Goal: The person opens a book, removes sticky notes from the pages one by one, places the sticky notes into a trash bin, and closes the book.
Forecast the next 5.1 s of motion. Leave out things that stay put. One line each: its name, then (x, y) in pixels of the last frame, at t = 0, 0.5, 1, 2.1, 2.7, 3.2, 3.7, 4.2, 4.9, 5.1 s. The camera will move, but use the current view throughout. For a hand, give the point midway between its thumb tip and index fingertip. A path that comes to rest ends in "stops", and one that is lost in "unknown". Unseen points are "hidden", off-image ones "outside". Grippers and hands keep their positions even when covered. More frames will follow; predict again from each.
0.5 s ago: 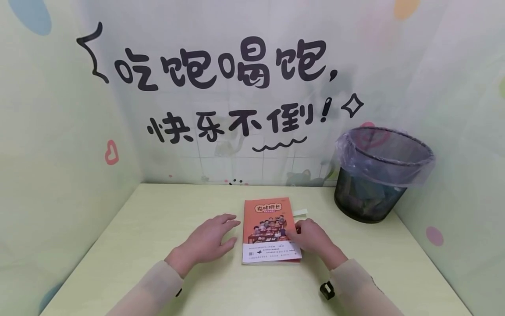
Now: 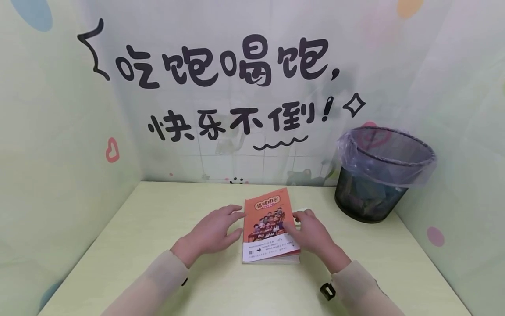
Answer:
orange paperback book: (270, 227) (266, 228) (265, 229) (248, 230) stops
left hand: (238, 222) (263, 202) (269, 216) (226, 232) (243, 235) (249, 234) stops
right hand: (282, 220) (265, 210) (252, 222) (266, 223) (268, 225) (269, 230) (268, 235) (268, 236) stops

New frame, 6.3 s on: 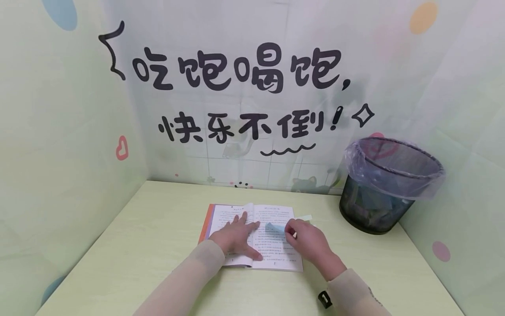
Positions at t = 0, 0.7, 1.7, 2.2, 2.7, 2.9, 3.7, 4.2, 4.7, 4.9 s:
blue square sticky note: (276, 229) (298, 201) (394, 144) (397, 162) hidden hidden hidden hidden hidden hidden
right hand: (280, 235) (306, 204) (404, 151) (409, 160) (377, 160) (360, 165) (315, 200) (304, 217) (297, 226) (295, 231)

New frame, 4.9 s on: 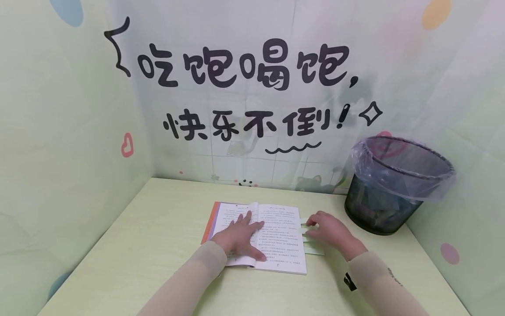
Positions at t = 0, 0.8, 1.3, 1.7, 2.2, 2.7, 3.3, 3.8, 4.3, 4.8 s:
pale green paper tab: (308, 230) (309, 229) (309, 228) (319, 215) (343, 170) (384, 148) (395, 165) hidden hidden hidden
right hand: (300, 230) (305, 232) (309, 231) (315, 216) (342, 172) (384, 151) (402, 158) (361, 168) (307, 213) (293, 232)

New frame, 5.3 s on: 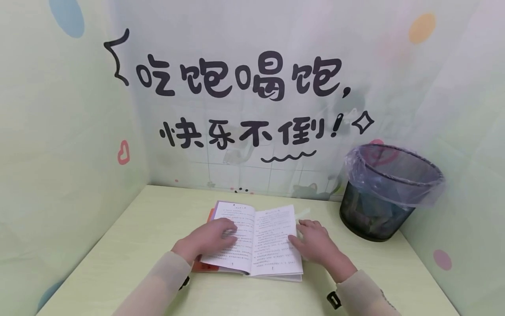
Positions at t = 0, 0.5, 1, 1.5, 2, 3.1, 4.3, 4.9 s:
left hand: (230, 235) (227, 237) (224, 236) (211, 226) (226, 211) (250, 229) (252, 241) (252, 240)
right hand: (287, 232) (284, 233) (252, 238) (238, 259) (231, 266) (238, 264) (276, 251) (281, 245)

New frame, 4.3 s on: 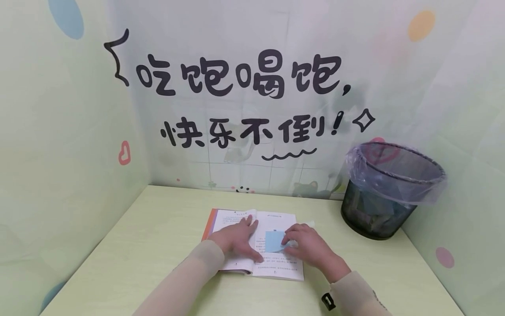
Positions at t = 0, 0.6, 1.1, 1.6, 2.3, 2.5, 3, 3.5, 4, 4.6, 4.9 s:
blue square sticky note: (276, 241) (277, 237) (278, 231) (286, 214) (358, 147) (381, 144) (400, 166) hidden hidden hidden hidden
right hand: (277, 249) (282, 243) (284, 236) (295, 217) (368, 155) (391, 151) (405, 163) (376, 165) (316, 196) (299, 221) (299, 224)

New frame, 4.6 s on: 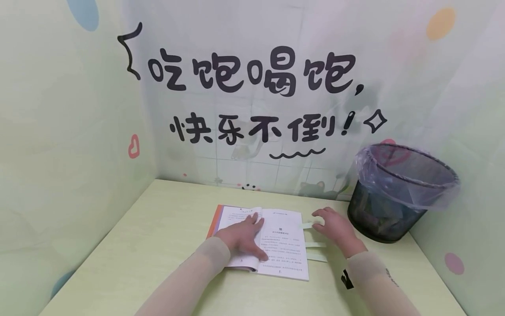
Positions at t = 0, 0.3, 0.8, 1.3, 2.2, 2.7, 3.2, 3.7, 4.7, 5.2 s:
pale green paper tab: (311, 225) (311, 225) (312, 225) (312, 225) (321, 192) (370, 152) (408, 156) hidden hidden hidden
right hand: (306, 221) (305, 224) (306, 225) (308, 226) (321, 197) (370, 160) (409, 163) (403, 165) (302, 224) (293, 231)

